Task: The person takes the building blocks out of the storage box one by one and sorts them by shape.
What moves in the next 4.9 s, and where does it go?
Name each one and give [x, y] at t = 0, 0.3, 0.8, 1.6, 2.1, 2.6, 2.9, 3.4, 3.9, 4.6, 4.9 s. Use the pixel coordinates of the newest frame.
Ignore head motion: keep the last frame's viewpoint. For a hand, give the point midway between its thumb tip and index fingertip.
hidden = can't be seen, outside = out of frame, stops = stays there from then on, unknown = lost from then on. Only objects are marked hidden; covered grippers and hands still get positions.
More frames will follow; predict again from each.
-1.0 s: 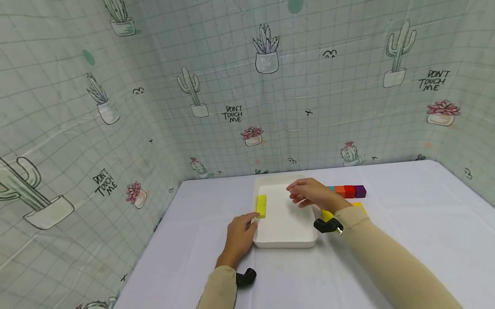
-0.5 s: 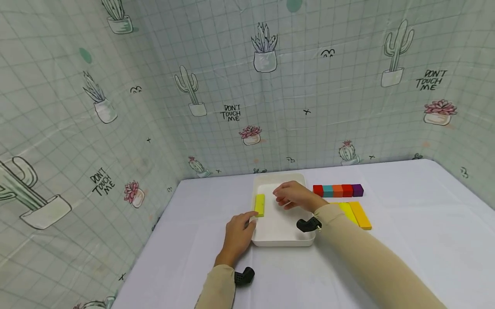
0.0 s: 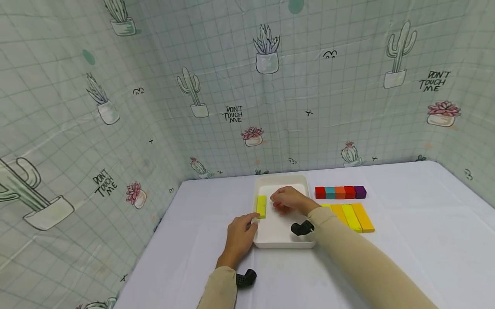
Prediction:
long yellow block: [261, 206] [261, 206] [261, 206] [259, 207] [259, 206] [260, 203] [270, 195] [289, 191] [316, 189] [346, 194] [354, 200]
right hand: [273, 198] [272, 200] [271, 205] [265, 201] [264, 205] [266, 197] [274, 188] [294, 184] [321, 181] [348, 185] [356, 190]

